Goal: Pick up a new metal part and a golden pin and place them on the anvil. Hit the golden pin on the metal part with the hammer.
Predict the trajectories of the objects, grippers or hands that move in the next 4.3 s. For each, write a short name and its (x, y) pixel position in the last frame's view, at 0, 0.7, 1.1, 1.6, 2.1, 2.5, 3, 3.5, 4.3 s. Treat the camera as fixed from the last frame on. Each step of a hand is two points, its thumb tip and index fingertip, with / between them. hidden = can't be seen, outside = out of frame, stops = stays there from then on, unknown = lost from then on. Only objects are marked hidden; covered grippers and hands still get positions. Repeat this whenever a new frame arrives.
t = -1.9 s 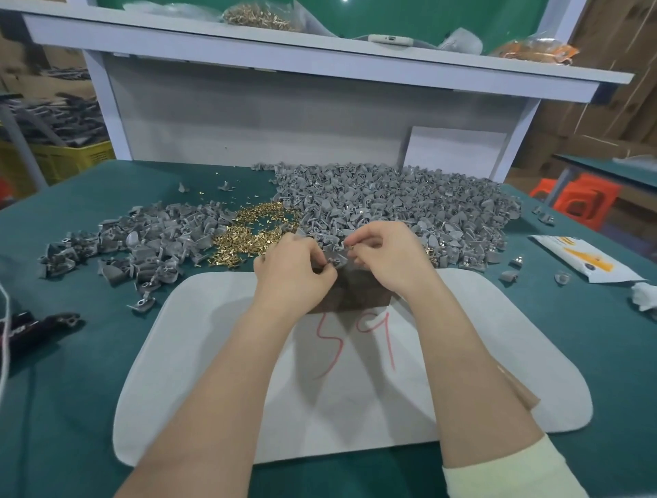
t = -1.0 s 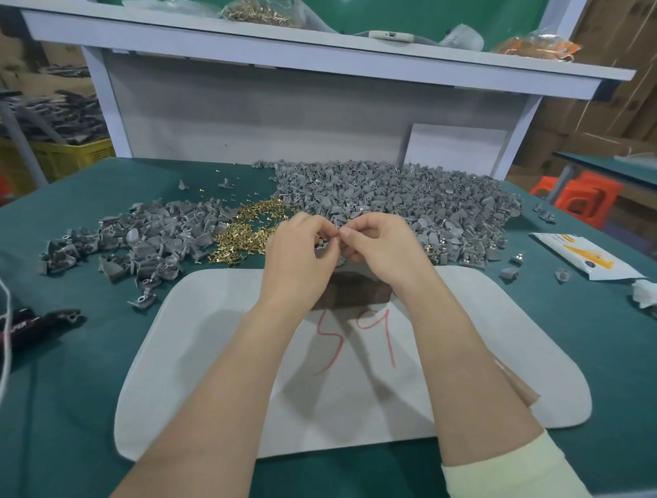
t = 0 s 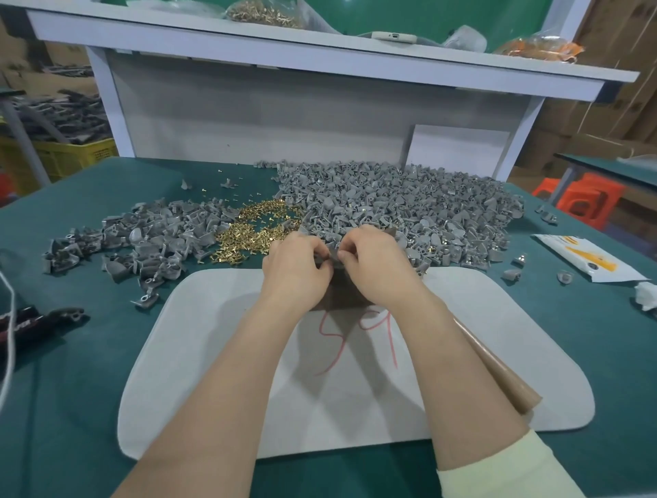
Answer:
wooden-handled hammer: (470, 339) (470, 339) (470, 339) (431, 319) (456, 342) (456, 342) (456, 342) (423, 319) (424, 252)
small grey metal part: (336, 259) (333, 258) (337, 258) (338, 260) (333, 259) (334, 257) (335, 258) (336, 259) (316, 256)
left hand: (327, 257)/(329, 255) (328, 254)/(328, 256) (328, 256)/(328, 263) (331, 259)/(328, 264) (332, 260)/(329, 261) (333, 256)/(329, 262) (330, 261)/(329, 263) (328, 257)/(327, 261) (309, 253)/(309, 257)
right hand: (339, 249)/(338, 251) (337, 248)/(337, 252) (355, 242)/(342, 244) (398, 278)/(402, 290) (336, 248)/(335, 250) (342, 239)/(343, 243) (342, 245)/(340, 254) (385, 251)/(397, 275) (369, 220)/(356, 185)

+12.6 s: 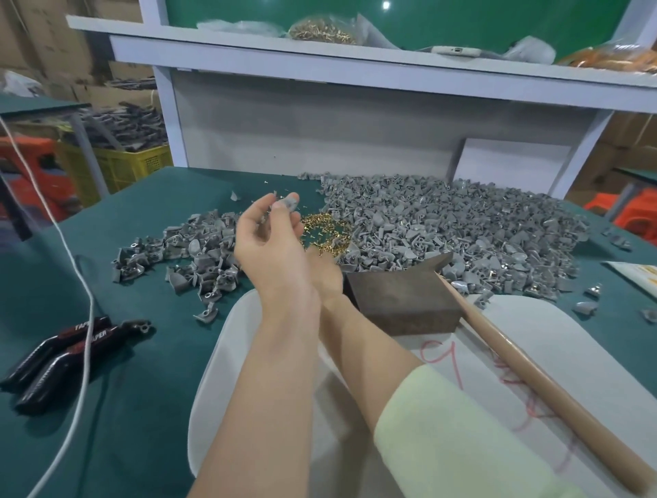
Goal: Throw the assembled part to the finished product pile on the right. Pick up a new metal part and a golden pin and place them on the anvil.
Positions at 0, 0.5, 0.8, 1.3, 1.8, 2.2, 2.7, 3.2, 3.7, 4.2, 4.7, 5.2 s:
small grey metal part: (286, 204) (297, 206) (303, 203) (399, 268) (404, 279) (406, 280) (403, 261) (404, 272) (405, 283) (395, 283) (391, 281) (399, 285)
tiny golden pin: hidden hidden hidden (411, 253) (413, 257) (414, 260) (403, 258) (403, 255) (410, 273) (394, 276) stops
left hand: (278, 206)/(276, 197) (302, 212)/(288, 201) (302, 210)/(297, 195) (404, 266)/(399, 261) (407, 283)/(399, 268) (394, 269)/(398, 261) (395, 261)/(398, 265) (401, 260)/(403, 263) (396, 276)/(407, 271) (394, 282)/(393, 279) (387, 276)/(387, 282) (386, 278)/(388, 282)

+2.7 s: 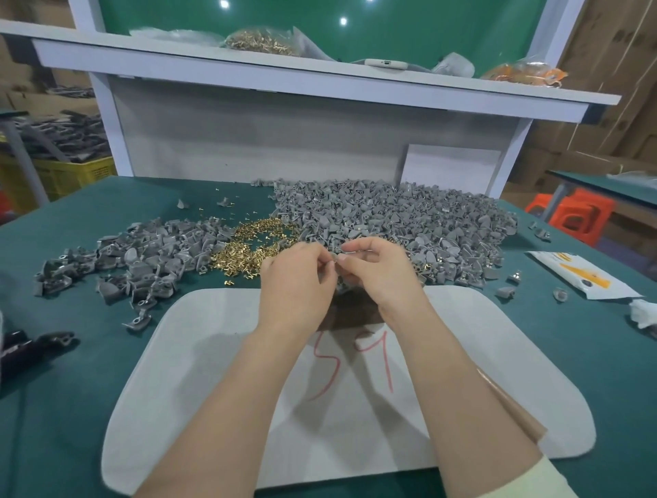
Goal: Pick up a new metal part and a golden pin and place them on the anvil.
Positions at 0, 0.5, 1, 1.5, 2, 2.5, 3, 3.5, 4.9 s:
small grey metal part: (335, 258) (338, 268) (341, 279) (331, 279) (328, 278) (336, 282) (330, 279) (329, 279) (336, 282)
tiny golden pin: (338, 256) (337, 252) (346, 269) (332, 273) (334, 272) (336, 272) hidden hidden (338, 250)
left hand: (329, 258)/(333, 262) (334, 257)/(336, 260) (333, 273)/(344, 268) (332, 279)/(330, 276) (325, 274)/(327, 279) (325, 276)/(328, 279) (325, 276)/(328, 283) (326, 276)/(329, 278) (332, 247)/(335, 250)
right hand: (336, 258)/(340, 251) (337, 256)/(329, 258) (350, 264)/(346, 270) (334, 273)/(332, 277) (332, 271)/(332, 274) (343, 268)/(333, 266) (334, 275)/(328, 273) (335, 273)/(324, 273) (340, 245)/(335, 251)

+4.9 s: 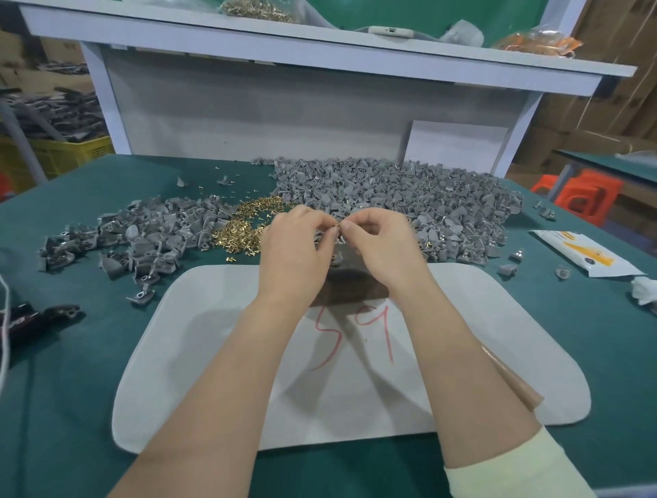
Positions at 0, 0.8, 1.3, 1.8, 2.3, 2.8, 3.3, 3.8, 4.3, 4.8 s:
tiny golden pin: (339, 226) (335, 248) hidden hidden hidden hidden hidden hidden hidden hidden
left hand: (333, 223)/(335, 225) (329, 255)/(329, 248) (323, 254)/(327, 255) stops
right hand: (341, 221)/(336, 227) (337, 248)/(336, 251) (333, 250)/(330, 252) (335, 251)/(333, 255) (336, 249)/(330, 252) (334, 246)/(330, 251) (337, 244)/(332, 247) (333, 248)/(330, 253) (330, 244)/(331, 253) (333, 243)/(332, 253)

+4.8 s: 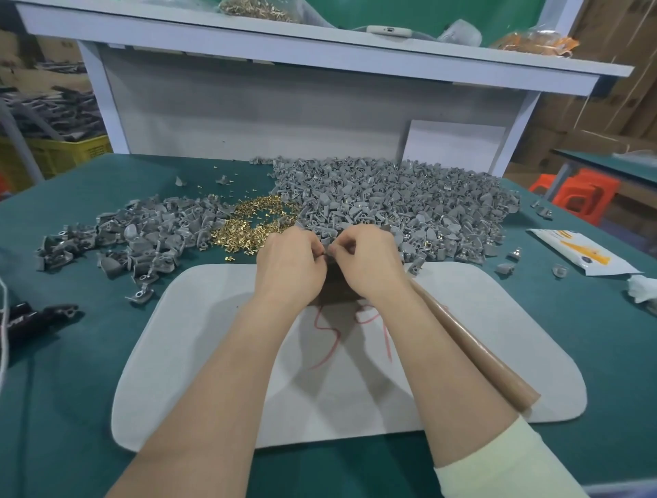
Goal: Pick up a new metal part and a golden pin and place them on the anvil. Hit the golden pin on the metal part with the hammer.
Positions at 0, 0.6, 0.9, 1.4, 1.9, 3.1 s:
wooden-handled hammer: (448, 320) (448, 320) (425, 304) (437, 263) (434, 262) (432, 272)
left hand: (319, 250)/(322, 253) (319, 254)/(322, 257) (316, 254)/(321, 261) (311, 251)/(311, 258) (312, 251)/(311, 258) (307, 251)/(305, 267)
right hand: (332, 241)/(331, 252) (329, 244)/(331, 253) (390, 241)/(401, 260) (389, 213)/(394, 223) (360, 233)/(345, 202) (386, 227)/(389, 221)

